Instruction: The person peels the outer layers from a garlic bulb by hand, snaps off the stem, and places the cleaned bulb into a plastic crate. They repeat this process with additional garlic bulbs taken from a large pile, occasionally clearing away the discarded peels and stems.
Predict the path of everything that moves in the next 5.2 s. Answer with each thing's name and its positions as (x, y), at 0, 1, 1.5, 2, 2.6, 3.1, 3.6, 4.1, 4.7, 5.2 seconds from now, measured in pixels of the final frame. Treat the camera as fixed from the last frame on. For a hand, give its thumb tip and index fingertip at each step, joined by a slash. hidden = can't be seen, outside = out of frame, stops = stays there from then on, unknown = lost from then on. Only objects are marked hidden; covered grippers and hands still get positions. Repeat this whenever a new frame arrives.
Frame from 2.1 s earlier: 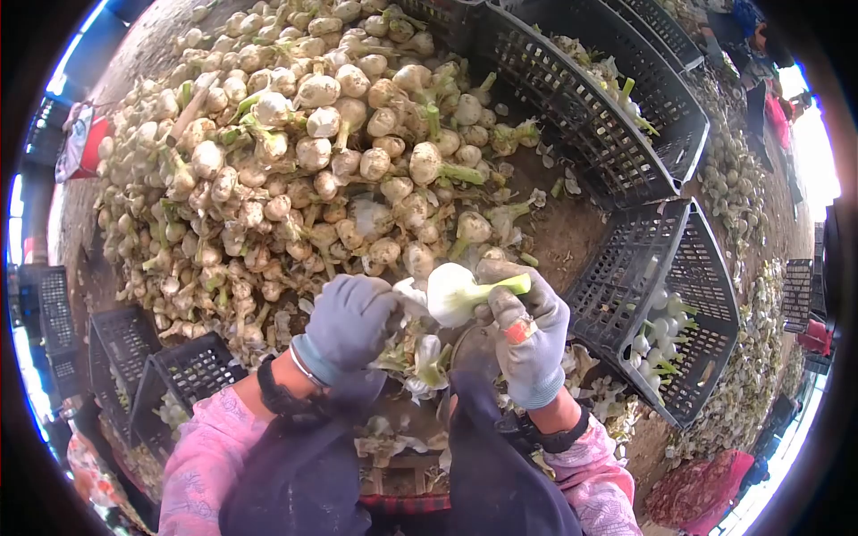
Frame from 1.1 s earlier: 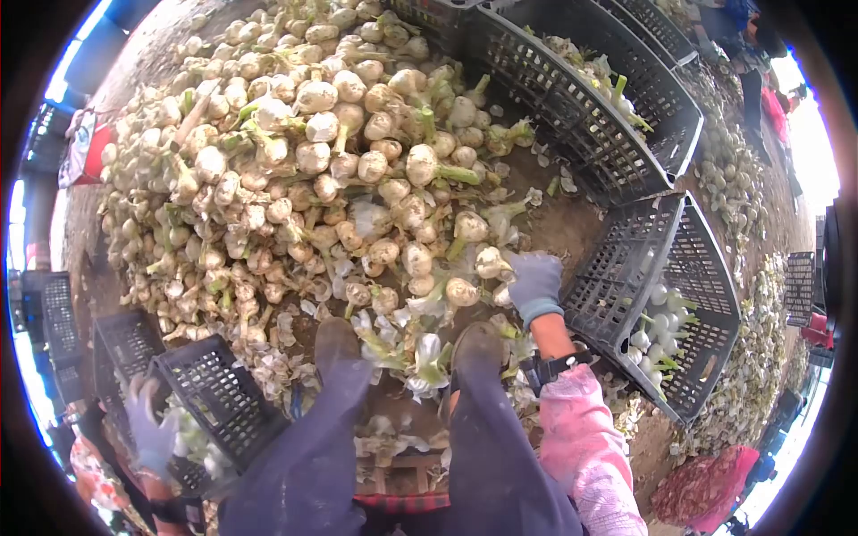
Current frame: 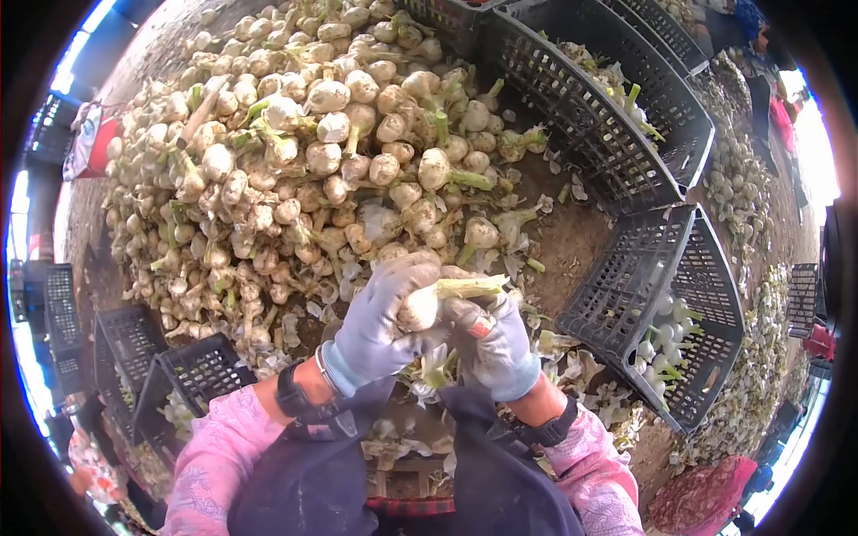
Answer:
garlic bulb with pale green stem: (420, 308) (420, 328) (459, 312) (443, 293) (315, 298) hidden hidden hidden hidden hidden
garlic bulb with long green stem: (470, 298) (470, 298) (470, 298) (470, 298) (470, 298) (471, 282) (427, 301) (428, 302) (418, 305) (424, 310)
left hand: (443, 340)/(433, 274) (408, 337)/(447, 291) (439, 391)/(449, 365) (421, 323)/(402, 301) (302, 288)/(336, 272) (273, 361)/(266, 359) (443, 330)/(428, 259) (452, 333)/(427, 260) (437, 331)/(427, 265) (448, 341)/(405, 265)
right hand: (452, 305)/(447, 275) (485, 277)/(488, 237) (494, 281)/(477, 281) (501, 272)/(481, 278) (456, 318)/(450, 266) (492, 290)/(481, 265) (444, 301)/(426, 300) (447, 304)/(438, 290) (448, 321)/(443, 308) (460, 307)/(453, 290)

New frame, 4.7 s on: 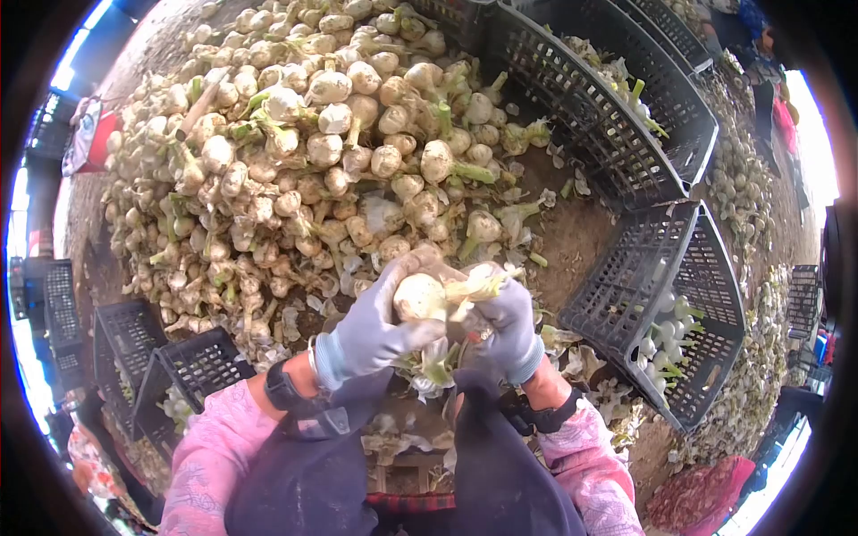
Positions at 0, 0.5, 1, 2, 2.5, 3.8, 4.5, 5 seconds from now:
garlic bulb with long green stem: (421, 299) (427, 304) (446, 341) (430, 303) (424, 318) (440, 351) (420, 332) (434, 325)
left hand: (440, 325)/(430, 258) (451, 335)/(408, 257) (429, 373)/(447, 296) (421, 321)/(429, 274) (426, 334)/(436, 293) (438, 370)/(462, 321) (431, 342)/(441, 303) (439, 349)/(440, 289)
right hand: (451, 315)/(446, 302) (463, 301)/(456, 284) (522, 262)/(531, 235) (457, 335)/(468, 265) (449, 340)/(439, 312) (547, 295)/(489, 230) (447, 355)/(433, 319) (465, 331)/(457, 304)

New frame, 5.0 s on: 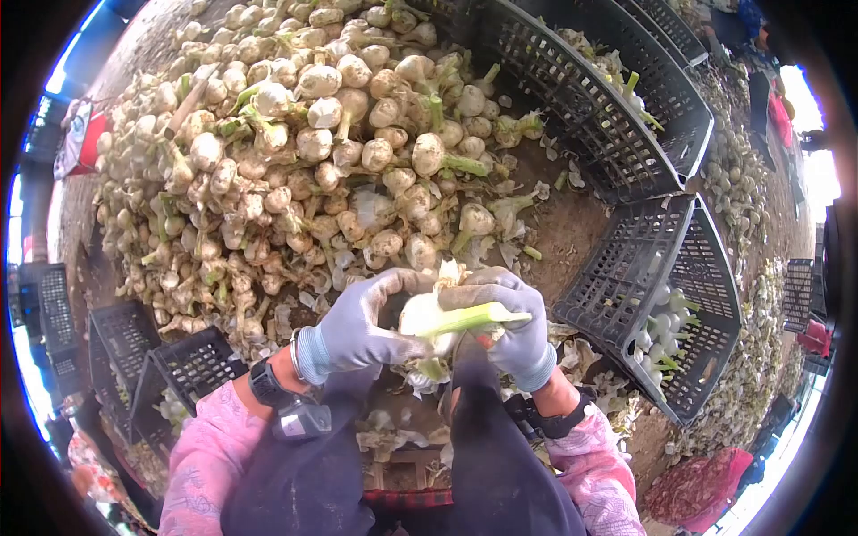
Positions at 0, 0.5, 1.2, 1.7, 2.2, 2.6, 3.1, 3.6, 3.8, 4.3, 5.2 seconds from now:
garlic bulb with long green stem: (428, 322) (426, 301) (426, 311) (437, 345) (426, 349) (456, 306) (436, 329) (481, 284) (477, 294) (446, 306) (474, 274)
left hand: (433, 347)/(433, 285) (425, 329)/(420, 261) (422, 343)/(426, 259) (442, 349)/(449, 293) (409, 310)/(407, 296) (436, 342)/(428, 310) (441, 341)/(430, 327) (406, 361)/(395, 361) (410, 352)/(424, 326) (423, 338)/(428, 315) (457, 322)/(440, 217)
right hand: (460, 327)/(451, 300) (455, 306)/(455, 284) (494, 284)/(504, 246) (476, 352)/(456, 325) (474, 335)/(463, 309) (492, 325)/(487, 297) (464, 349)/(444, 320) (537, 300)/(524, 272) (525, 307)/(520, 284) (482, 332)/(483, 308) (526, 252)/(494, 261)

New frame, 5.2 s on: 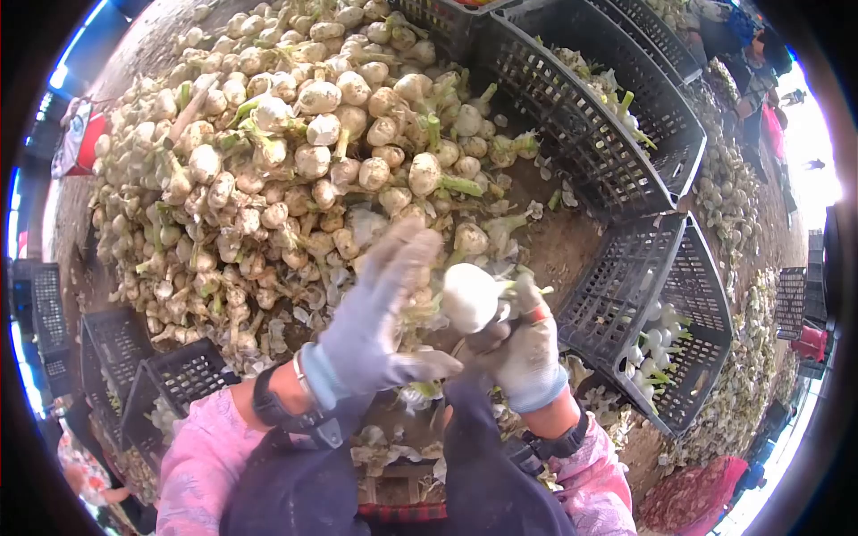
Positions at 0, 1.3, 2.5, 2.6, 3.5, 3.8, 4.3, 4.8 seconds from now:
small garlic bulb with thin stem: hidden (450, 324) (433, 314) (433, 314) (439, 315) (434, 319) stops
left hand: (454, 344)/(439, 243) (459, 359)/(455, 290) (442, 344)/(437, 290) stops
right hand: (521, 275)/(489, 283) (492, 329)/(448, 320) (459, 320)/(449, 302) (461, 320)/(448, 302) (469, 321)/(453, 303) (469, 326)/(450, 303) (460, 320)/(455, 305) (475, 331)/(462, 308)

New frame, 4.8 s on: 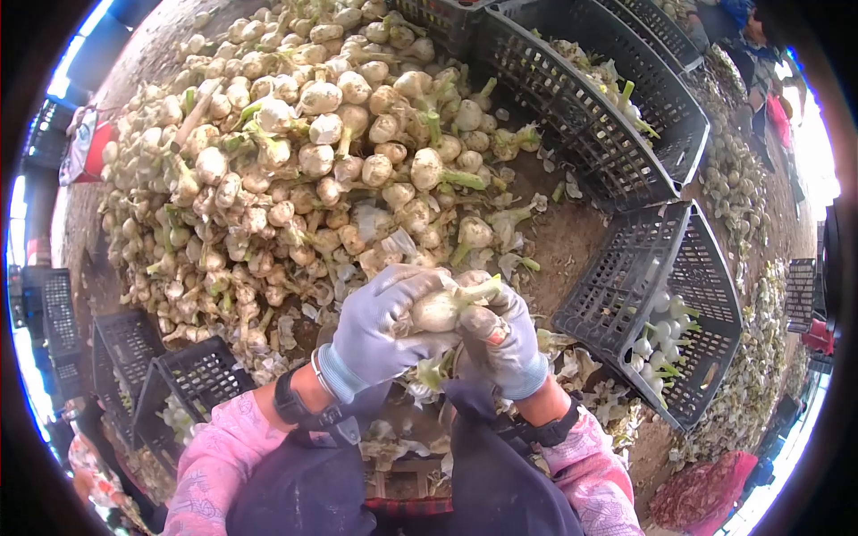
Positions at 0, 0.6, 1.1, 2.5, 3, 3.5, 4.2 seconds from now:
small garlic bulb with thin stem: (436, 312) (438, 316) (437, 316) (423, 303) (441, 298) (446, 292) (439, 314)
left hand: (449, 347)/(438, 282) (450, 352)/(449, 286) (449, 352)/(448, 284) (436, 338)/(440, 281) (432, 314)/(421, 283) (432, 336)/(431, 329) (424, 307)/(416, 297)
right hand: (472, 319)/(459, 297) (462, 318)/(458, 301) (470, 324)/(459, 293) (483, 319)/(453, 279) (429, 328)/(447, 261) (435, 324)/(451, 254) (429, 345)/(442, 285)

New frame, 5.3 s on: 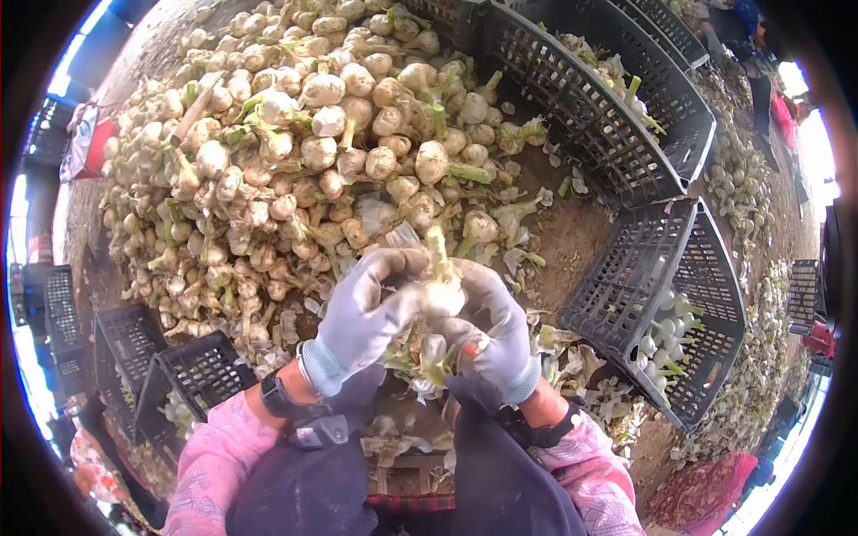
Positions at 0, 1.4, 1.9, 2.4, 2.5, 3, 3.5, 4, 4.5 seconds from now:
small garlic bulb with thin stem: (441, 295) (417, 305) (424, 311) (427, 302) (429, 301) (423, 294) (419, 291) (421, 308) (385, 283)
left hand: (429, 295)/(422, 272) (437, 326)/(407, 281) (440, 342)/(421, 290) (428, 333)/(422, 271) (440, 337)/(428, 271) (435, 312)/(429, 269) (429, 306)/(421, 257) (427, 329)/(432, 255) (368, 267)/(395, 243)
right hand: (439, 328)/(448, 275) (438, 311)/(446, 295) (450, 298)/(450, 294) (462, 310)/(468, 269) (456, 310)/(463, 276) (458, 294)/(456, 291) (485, 285)/(482, 282) (454, 312)/(456, 269) (441, 336)/(464, 270)

